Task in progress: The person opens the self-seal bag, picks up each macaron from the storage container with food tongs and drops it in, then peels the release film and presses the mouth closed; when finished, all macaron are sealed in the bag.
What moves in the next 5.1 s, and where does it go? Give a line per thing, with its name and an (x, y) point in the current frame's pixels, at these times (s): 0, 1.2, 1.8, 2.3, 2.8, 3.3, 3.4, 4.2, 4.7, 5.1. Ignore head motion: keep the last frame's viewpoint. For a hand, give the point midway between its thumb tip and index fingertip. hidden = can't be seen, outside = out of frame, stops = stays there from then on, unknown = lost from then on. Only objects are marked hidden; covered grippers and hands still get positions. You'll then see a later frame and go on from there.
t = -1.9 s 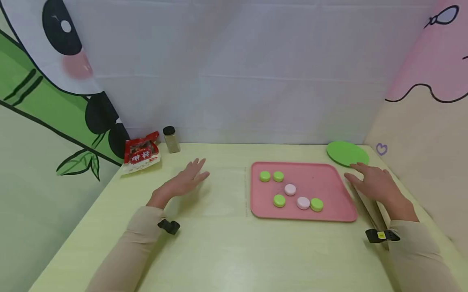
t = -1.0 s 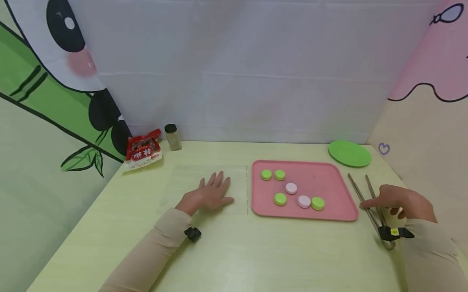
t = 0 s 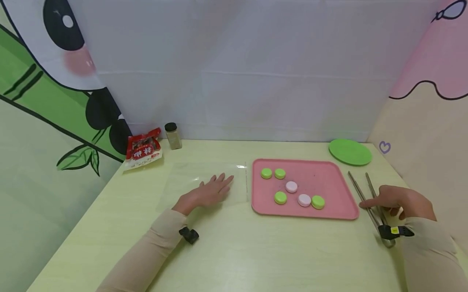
metal food tongs: (373, 208) (377, 199) (358, 192) (360, 201) (355, 193) (329, 181) (325, 181) (273, 177) (254, 175) (240, 173)
green macaron: (318, 202) (318, 202) (318, 202) (318, 202) (314, 189) (292, 175) (287, 175) (243, 175) (225, 171) (211, 168)
right hand: (363, 203) (366, 198) (352, 195) (354, 203) (353, 198) (329, 189) (325, 189) (278, 186) (255, 182) (242, 181)

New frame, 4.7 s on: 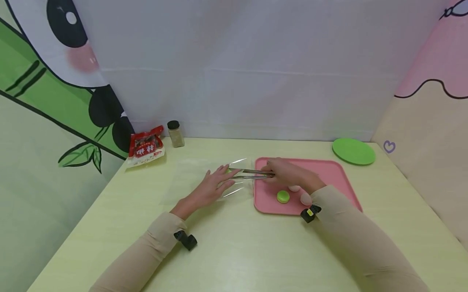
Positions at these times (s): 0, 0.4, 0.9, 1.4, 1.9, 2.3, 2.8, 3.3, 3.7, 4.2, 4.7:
metal food tongs: (257, 174) (243, 172) (233, 172) (227, 173) (231, 173) (244, 176) (283, 173) (310, 175) (293, 180) (331, 186) (345, 196)
green macaron: (227, 170) (213, 167) (204, 166) (200, 169) stops
right hand: (258, 181) (244, 180) (234, 178) (231, 176) (235, 178) (244, 182) (284, 180) (314, 185) (299, 187) (334, 191) (349, 199)

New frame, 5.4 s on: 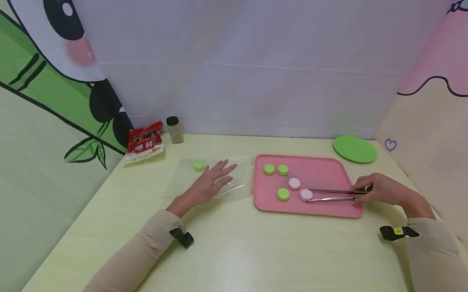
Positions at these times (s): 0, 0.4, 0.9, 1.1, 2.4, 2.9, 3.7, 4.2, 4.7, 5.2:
metal food tongs: (341, 195) (339, 190) (327, 183) (317, 182) (263, 179) (248, 176) (233, 176) (229, 176) (227, 176) (238, 173)
pink macaron: (306, 195) (304, 186) (291, 177) (282, 176) hidden hidden (200, 173) (194, 172) stops
right hand: (345, 197) (342, 195) (331, 188) (321, 187) (266, 184) (250, 184) (233, 181) (220, 177) (218, 177) (239, 178)

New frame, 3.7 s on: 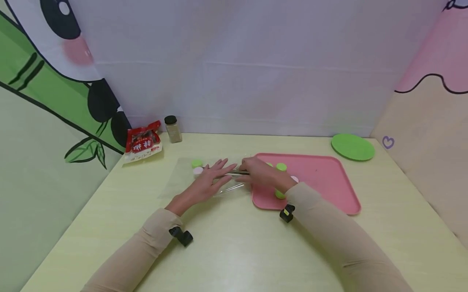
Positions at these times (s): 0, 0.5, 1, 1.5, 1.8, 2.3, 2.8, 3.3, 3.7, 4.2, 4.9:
metal food tongs: (231, 174) (227, 174) (226, 175) (236, 171) (254, 171) (290, 177) (324, 175) (329, 181) stops
right hand: (231, 179) (219, 176) (217, 176) (237, 177) (258, 178) (295, 185) (328, 183) (331, 187) stops

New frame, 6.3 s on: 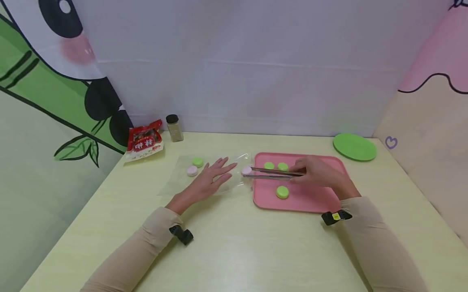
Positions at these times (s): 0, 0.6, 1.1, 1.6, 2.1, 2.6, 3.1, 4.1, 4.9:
metal food tongs: (279, 174) (255, 176) (240, 177) (230, 179) (225, 178) (225, 178) (224, 178) (242, 177) (312, 172)
pink macaron: (247, 171) hidden hidden (196, 177) (189, 179) (189, 180) (187, 178) stops
right hand: (282, 179) (257, 181) (242, 182) (230, 181) (220, 181) (220, 180) (217, 178) (247, 180) (314, 180)

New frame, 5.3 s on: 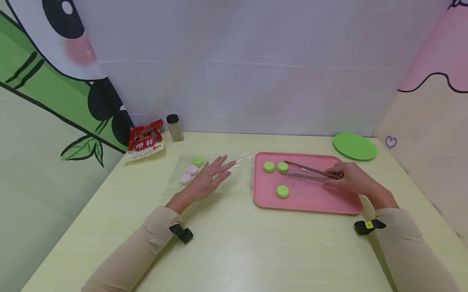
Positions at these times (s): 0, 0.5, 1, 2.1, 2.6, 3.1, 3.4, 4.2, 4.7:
metal food tongs: (314, 173) (313, 173) (314, 172) (283, 177) (263, 180) (247, 181) (239, 181) (227, 183) (224, 183)
green macaron: (283, 166) (282, 166) (283, 164) (250, 173) (231, 178) hidden hidden hidden (184, 186)
right hand: (316, 179) (314, 181) (316, 179) (286, 181) (266, 183) (249, 186) (241, 183) (225, 184) (221, 187)

